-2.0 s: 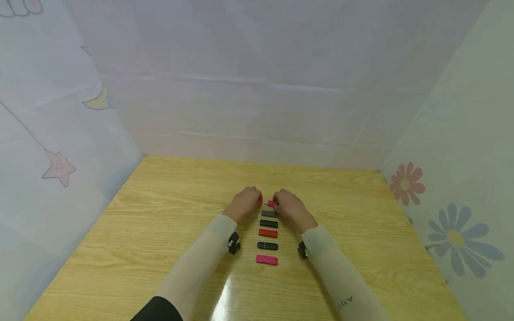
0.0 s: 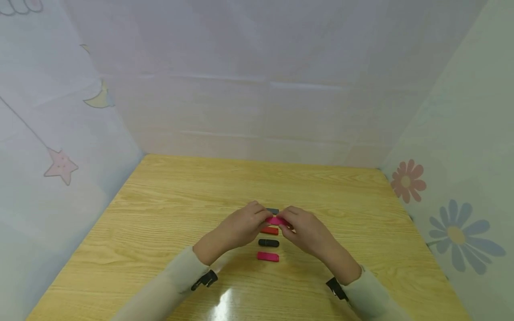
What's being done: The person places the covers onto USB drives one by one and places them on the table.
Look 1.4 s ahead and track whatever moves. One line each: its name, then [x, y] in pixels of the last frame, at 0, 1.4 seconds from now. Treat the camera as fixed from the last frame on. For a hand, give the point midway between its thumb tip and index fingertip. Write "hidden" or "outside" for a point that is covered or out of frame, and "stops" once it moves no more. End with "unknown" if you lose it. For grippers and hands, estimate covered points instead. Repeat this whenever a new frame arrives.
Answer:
pink USB drive: [278, 221] [275, 200]
pink USB cap: [269, 220] [267, 199]
left hand: [275, 224] [272, 201]
right hand: [284, 225] [281, 203]

